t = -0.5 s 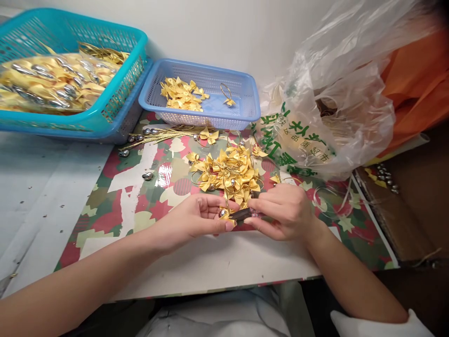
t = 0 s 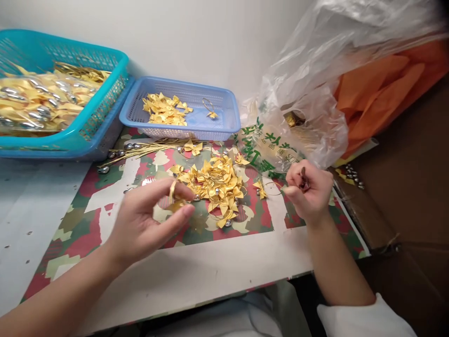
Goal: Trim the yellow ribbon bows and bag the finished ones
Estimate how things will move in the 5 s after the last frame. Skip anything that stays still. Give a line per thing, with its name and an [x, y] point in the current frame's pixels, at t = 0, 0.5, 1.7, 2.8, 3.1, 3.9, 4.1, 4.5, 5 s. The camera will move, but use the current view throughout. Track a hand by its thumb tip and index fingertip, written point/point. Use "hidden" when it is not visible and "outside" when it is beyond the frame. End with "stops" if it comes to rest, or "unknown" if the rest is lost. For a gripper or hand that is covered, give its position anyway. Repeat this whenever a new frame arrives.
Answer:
small thread snips: [303, 179] [271, 184] [269, 268] [230, 216] [228, 218] [244, 210] [234, 214] [229, 210] [228, 211]
yellow ribbon bow with bell: [175, 200] [154, 187] [151, 192] stops
yellow ribbon bow with bell: [260, 189] [260, 193] [235, 233] [216, 213] [216, 213] [219, 220] [215, 217] [219, 217] [220, 218]
left hand: [196, 203]/[195, 203] [166, 170]/[151, 188] [248, 219]/[238, 224] [221, 218]/[220, 199] [223, 219]/[222, 202] [216, 209]/[212, 209] [221, 215]/[224, 201] [222, 220]/[226, 201] [223, 219]/[226, 203]
right hand: [277, 185]/[295, 191] [278, 193]/[283, 191] [242, 232]/[257, 247] [235, 218]/[240, 224] [231, 218]/[240, 226] [243, 214]/[250, 215] [238, 218]/[243, 217] [228, 218]/[238, 214] [228, 216]/[240, 217]

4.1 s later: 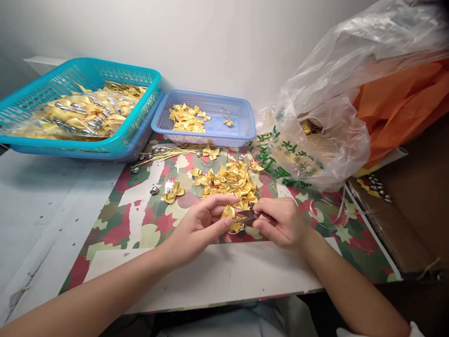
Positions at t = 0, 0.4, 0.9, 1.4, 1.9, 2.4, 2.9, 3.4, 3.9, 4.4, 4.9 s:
small thread snips: [249, 217] [244, 214] [243, 214] [242, 214] [268, 195] [269, 197] [265, 195] [270, 195] [281, 206] [281, 205] [249, 208]
yellow ribbon bow with bell: [232, 218] [235, 219] [235, 220] [235, 220] [219, 206] [140, 190] stops
yellow ribbon bow with bell: [196, 173] [196, 173] [196, 173] [196, 173] [196, 173] [196, 173] [196, 173] [192, 164] [241, 214] [241, 213] [237, 213]
left hand: [238, 217]/[240, 204] [237, 222]/[241, 205] [239, 222]/[241, 206] [240, 222]/[241, 206] [227, 202]/[225, 196] [153, 192]/[152, 176] [155, 173]/[156, 161] [193, 161]/[193, 165] [241, 207]/[239, 207] [238, 211]/[229, 209] [231, 206]/[224, 207]
right hand: [253, 221]/[257, 222] [244, 220]/[252, 219] [244, 219]/[254, 221] [244, 219]/[254, 221] [267, 199]/[270, 207] [270, 200]/[272, 209] [264, 198]/[267, 207] [269, 200]/[272, 208] [249, 210]/[270, 214] [261, 210]/[271, 216] [250, 214]/[255, 220]

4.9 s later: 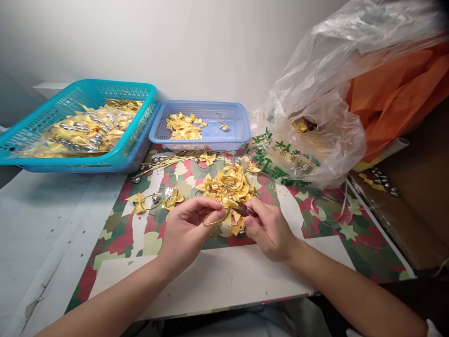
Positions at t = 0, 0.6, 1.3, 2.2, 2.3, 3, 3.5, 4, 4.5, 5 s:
small thread snips: [246, 211] [244, 209] [241, 208] [240, 207] [239, 208] [238, 208] [238, 208] [237, 209] [262, 197] [262, 196]
yellow ribbon bow with bell: [234, 216] [231, 216] [231, 216] [229, 215] [228, 215] [226, 216] [225, 216] [226, 217] [166, 181] [159, 177]
left hand: [227, 210]/[221, 212] [224, 212]/[222, 213] [229, 212]/[224, 209] [227, 208]/[225, 200] [226, 208]/[224, 199] [226, 207]/[224, 199] [228, 208]/[225, 200] [228, 208]/[223, 199] [170, 181]/[174, 182] [200, 158]/[195, 168]
right hand: [246, 217]/[252, 222] [243, 215]/[250, 223] [241, 212]/[251, 224] [240, 213]/[248, 218] [240, 214]/[248, 218] [240, 212]/[249, 221] [238, 213]/[248, 221] [239, 213]/[248, 223] [255, 201]/[266, 210] [254, 199]/[268, 209]

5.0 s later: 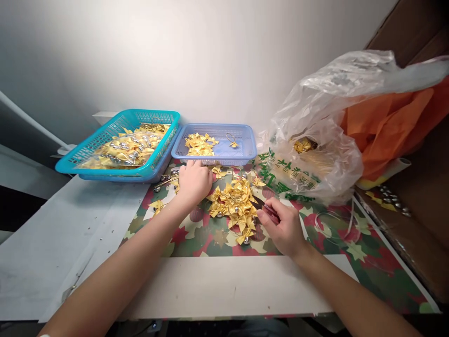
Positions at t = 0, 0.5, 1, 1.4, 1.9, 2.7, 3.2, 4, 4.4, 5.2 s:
small thread snips: [266, 208] [277, 208] [270, 213] [251, 222] [253, 216] [255, 220] [255, 218] [254, 220] [253, 219] [253, 225]
yellow ribbon bow with bell: [217, 172] [252, 210] [244, 218] [240, 226] [243, 224] [244, 225] [244, 222] [242, 225] stops
left hand: [212, 172]/[207, 181] [243, 202]/[245, 214] [248, 220]/[246, 225] [243, 219]/[241, 208] [245, 221]/[243, 210] [241, 224]/[244, 213] [242, 220]/[235, 217] [244, 226]/[241, 216] [244, 225]/[241, 216] [241, 220]/[234, 222]
right hand: [259, 210]/[271, 220] [250, 214]/[269, 214] [245, 218]/[263, 221] [250, 227]/[260, 229] [253, 221]/[260, 224] [253, 222]/[263, 230] [253, 217]/[263, 229] [251, 225]/[262, 224] [250, 224]/[262, 223] [253, 229]/[261, 231]

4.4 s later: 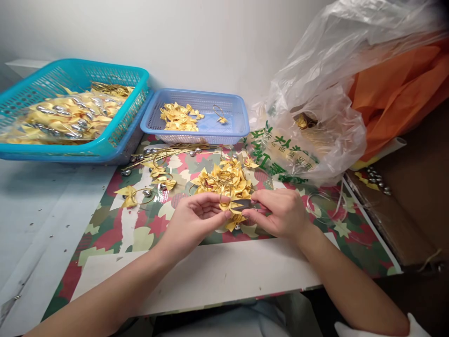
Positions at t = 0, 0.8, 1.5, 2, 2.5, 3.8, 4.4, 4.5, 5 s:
small thread snips: [245, 205] [244, 211] [251, 206] [251, 211] [248, 214] [248, 210] [245, 212] [245, 212] [274, 182]
yellow ribbon bow with bell: [234, 213] [234, 216] [234, 214] [237, 218] [234, 218] [234, 217] [233, 217] [233, 217] [169, 175]
left hand: [235, 212]/[231, 202] [231, 208]/[224, 209] [231, 215]/[226, 220] [237, 224]/[230, 223] [238, 222]/[239, 213] [237, 220]/[239, 207] [238, 221]/[239, 209] [237, 220]/[238, 209] [169, 172]/[170, 168]
right hand: [242, 211]/[254, 208] [245, 216]/[253, 216] [251, 211]/[258, 212] [249, 216]/[259, 216] [247, 222]/[258, 217] [247, 217]/[257, 213] [245, 218]/[258, 216] [243, 217]/[259, 216] [264, 186]/[279, 196]

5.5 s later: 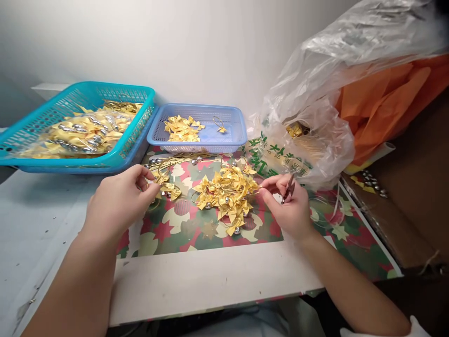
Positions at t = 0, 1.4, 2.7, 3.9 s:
small thread snips: [288, 188] [276, 194] [262, 207] [246, 214]
yellow ribbon bow with bell: [154, 187] [158, 196] stops
yellow ribbon bow with bell: [246, 190] [237, 209] [220, 202] [229, 213]
left hand: [156, 185]/[152, 185] [234, 213]/[235, 198] [224, 204]/[218, 208] [233, 214]/[227, 218]
right hand: [263, 190]/[283, 199] [246, 203]/[265, 206] [252, 214]/[260, 215] [243, 220]/[252, 221]

